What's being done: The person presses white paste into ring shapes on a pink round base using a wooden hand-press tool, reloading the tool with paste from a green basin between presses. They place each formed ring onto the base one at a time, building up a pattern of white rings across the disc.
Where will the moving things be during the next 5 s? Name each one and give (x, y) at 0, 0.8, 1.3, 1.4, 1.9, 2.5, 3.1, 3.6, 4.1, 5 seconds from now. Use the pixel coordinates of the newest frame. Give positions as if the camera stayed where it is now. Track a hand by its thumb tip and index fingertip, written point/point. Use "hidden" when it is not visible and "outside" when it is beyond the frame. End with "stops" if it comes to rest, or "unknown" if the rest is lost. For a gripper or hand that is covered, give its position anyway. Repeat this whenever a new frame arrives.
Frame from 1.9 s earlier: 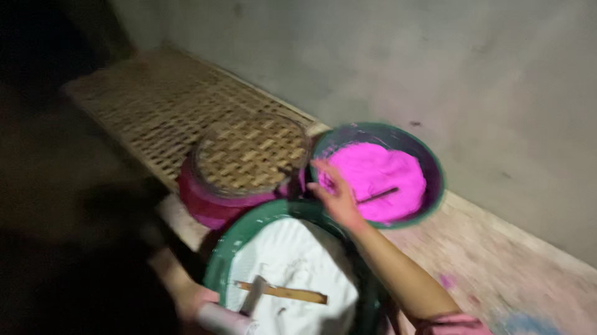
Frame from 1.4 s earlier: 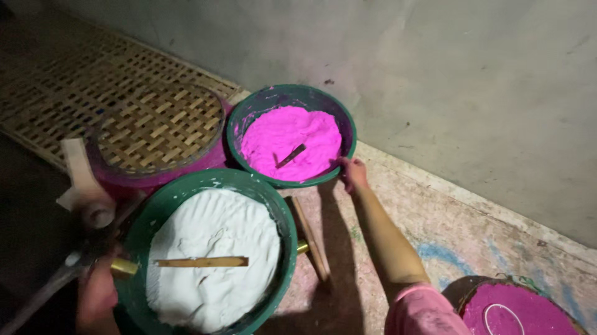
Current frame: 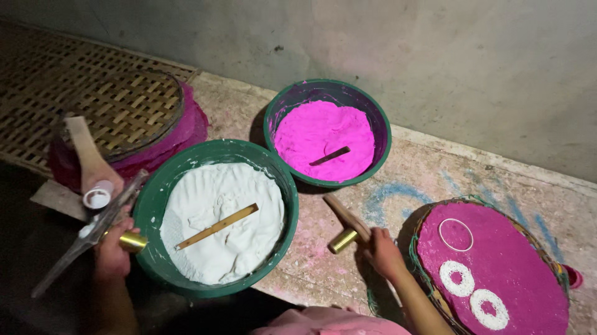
green basin of white paste: (216, 220) (251, 234) (257, 211) (260, 210) (262, 233) stops
green basin of pink paste: (326, 133) (326, 133) (322, 124) stops
wooden hand press with white plunger: (97, 212) (136, 220) (127, 191) (138, 175) (143, 203) (165, 239) (176, 234) (171, 236) (174, 226) (241, 217)
long wooden spatula: (217, 226) (217, 226) (217, 226) (217, 226) (247, 233) (244, 195) (241, 235) (247, 204) (264, 244) (305, 210)
left hand: (128, 204)/(129, 188) (157, 220)/(158, 202) (150, 184)/(154, 174) (161, 168)/(168, 163) (171, 207)/(174, 199) (194, 238)/(183, 224) (202, 233)/(186, 218) (197, 237)/(185, 223) (195, 230)/(185, 220) (252, 240)/(242, 218)
right hand: (360, 245)/(366, 222) (377, 190)/(366, 191) (363, 134)/(368, 130) (360, 132)/(364, 127) (273, 239)/(270, 225) (251, 198)/(253, 193) (252, 242)/(253, 239) (258, 209)/(261, 210) (264, 252)/(250, 248) (328, 224)/(320, 208)

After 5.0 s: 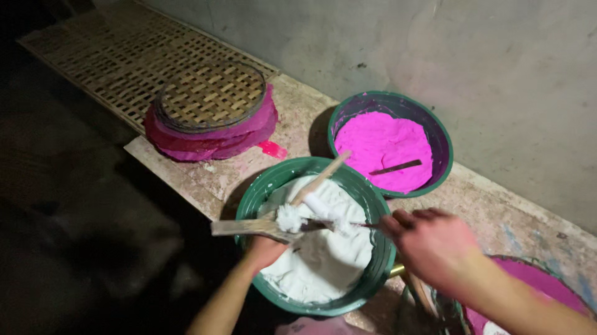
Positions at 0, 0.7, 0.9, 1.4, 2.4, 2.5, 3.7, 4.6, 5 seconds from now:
wooden hand press with white plunger: (294, 214) (283, 221) (285, 222) (284, 198) (366, 242) (375, 255) outside outside outside
long wooden spatula: (359, 224) (314, 218) (312, 224) (300, 197) (301, 259) stops
round woven tray with pink lining: (527, 288) (527, 288) (527, 288) (527, 288) (527, 288) (527, 288) outside outside outside
thin white guide ring: (511, 293) (511, 293) (511, 293) (511, 293) (511, 293) (511, 293) (511, 293) (502, 329) (514, 334)
left hand: (299, 238)/(294, 215) (285, 231)/(283, 202) (302, 229)/(299, 200) (291, 205)/(283, 182) (331, 264)/(357, 264) (344, 284)/(368, 280) (491, 274)/(480, 253) outside outside/(507, 304)
right hand: (388, 243)/(382, 226) (367, 229)/(354, 213) (343, 247)/(337, 234) (329, 227)/(318, 199) (417, 233)/(392, 191) (438, 242)/(397, 197) outside outside outside

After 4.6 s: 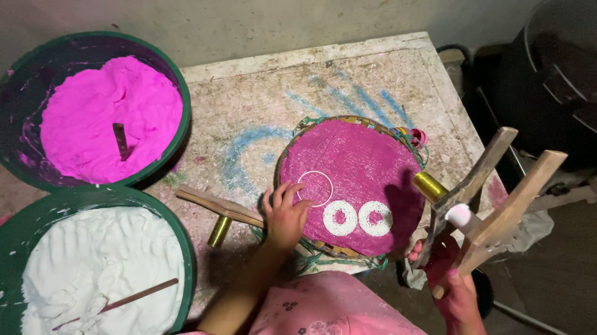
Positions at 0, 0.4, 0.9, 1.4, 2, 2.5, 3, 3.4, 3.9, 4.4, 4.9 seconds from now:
wooden hand press with white plunger: (462, 219) (405, 198) (343, 186) (327, 179) (316, 171) (345, 156) (402, 158) (427, 160) (354, 162) (311, 144) (325, 135)
thin white guide ring: (314, 189) (314, 193) (314, 193) (314, 193) (314, 193) (314, 193) (318, 191) (317, 158) stops
left hand: (308, 209)/(310, 205) (319, 201)/(305, 168) (268, 136)/(286, 138) (257, 143)/(269, 148) (249, 126)/(265, 133) (279, 121)/(304, 118) (320, 215)/(318, 165) (319, 180)/(312, 132) (284, 113)/(318, 110) (234, 106)/(256, 115) (260, 96)/(275, 107)
right hand: (455, 271)/(434, 233) (425, 251)/(395, 232) (378, 185)/(378, 223) (348, 187)/(356, 223) (338, 184)/(340, 192) (373, 170)/(379, 173) (428, 189)/(397, 192) (451, 192)/(414, 194) (387, 173)/(379, 199) (333, 146)/(342, 162) (349, 141)/(360, 148)

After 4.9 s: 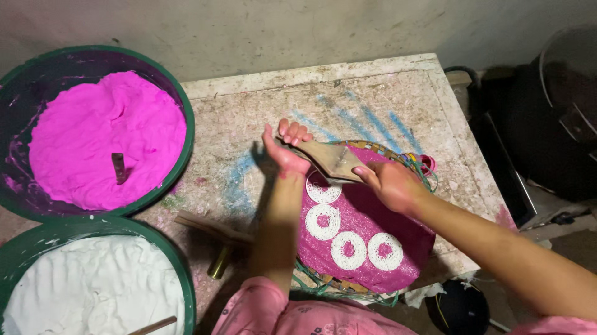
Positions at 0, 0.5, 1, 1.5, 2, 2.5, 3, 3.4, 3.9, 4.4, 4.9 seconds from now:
wooden hand press with white plunger: (331, 162) (327, 176) (412, 152) (434, 190) (441, 200) (438, 204) (440, 205) (443, 206) (440, 205) (448, 201) outside
thin white guide ring: (324, 186) (324, 186) (324, 186) (324, 186) (324, 186) (324, 186) (324, 186) (324, 186) (319, 180) (359, 165) (349, 150)
left hand: (265, 119)/(281, 131) (263, 129)/(278, 142) (300, 184)/(307, 165) (301, 192)/(298, 189) (305, 175)/(305, 178) (296, 185)/(301, 174) (294, 196)/(296, 172) (299, 198)/(306, 176) (330, 196)/(314, 158) (381, 207)/(385, 141) outside
right hand: (357, 169)/(366, 175) (353, 178)/(364, 193) (444, 176)/(429, 196) (459, 218)/(434, 230) (463, 232)/(436, 244) (460, 239)/(434, 247) (459, 238)/(434, 250) (462, 241)/(435, 247) (461, 239)/(434, 246) (443, 238)/(433, 243) outside

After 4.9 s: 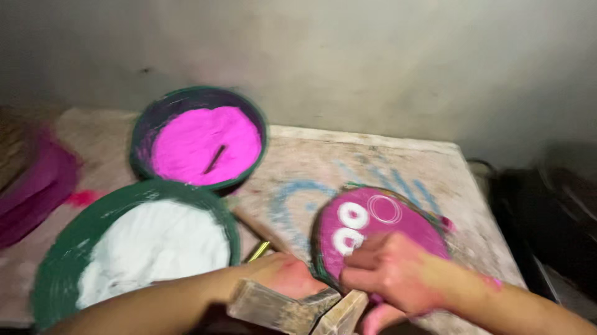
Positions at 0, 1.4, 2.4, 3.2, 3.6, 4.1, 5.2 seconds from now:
wooden hand press with white plunger: (308, 312) (76, 282) (113, 267) (115, 272) (135, 258) (160, 242) (372, 270)
long wooden spatula: hidden (215, 248) (146, 266) (160, 247) (154, 259) (123, 306) (123, 306)
left hand: outside/(366, 295) (97, 303)/(99, 290) (133, 280)/(118, 257) (141, 275)/(115, 248) (149, 264)/(131, 240) (166, 283)/(186, 272) (334, 269)/(338, 249)
right hand: (365, 331)/(372, 288) (220, 254)/(218, 253) (185, 267)/(163, 255) (190, 239)/(181, 234) (165, 259)/(162, 250) (186, 203)/(175, 170) outside/(365, 301)

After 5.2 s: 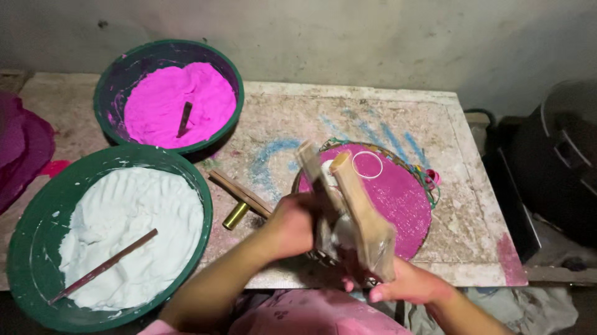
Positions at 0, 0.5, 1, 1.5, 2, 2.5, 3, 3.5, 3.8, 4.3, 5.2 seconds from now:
wooden hand press with white plunger: (353, 228) (477, 252) (489, 277) (508, 298) (474, 266) (381, 232) (336, 221) (331, 220) (327, 206) (331, 214) (380, 208)
round woven tray with pink lining: (373, 200) (358, 207) (338, 212) (341, 206) stops
thin white guide ring: (367, 165) (367, 165) (367, 165) (378, 222) (316, 236) (313, 232) stops
left hand: (317, 228)/(322, 208) (307, 225)/(292, 204) (306, 154)/(313, 141) (369, 212)/(359, 196) (303, 232)/(296, 229) (311, 201)/(309, 185) (272, 175)/(284, 179) (273, 178)/(283, 182) (270, 161)/(282, 168) (277, 171)/(288, 176) (316, 254)/(329, 202)
right hand: (378, 293)/(346, 259) (445, 300)/(437, 261) (452, 319)/(450, 283) outside/(467, 303) (440, 307)/(437, 269) (404, 279)/(373, 261) (368, 228)/(373, 259) (355, 228)/(369, 255) (348, 223)/(355, 222) (357, 225)/(373, 245) (397, 235)/(386, 246)

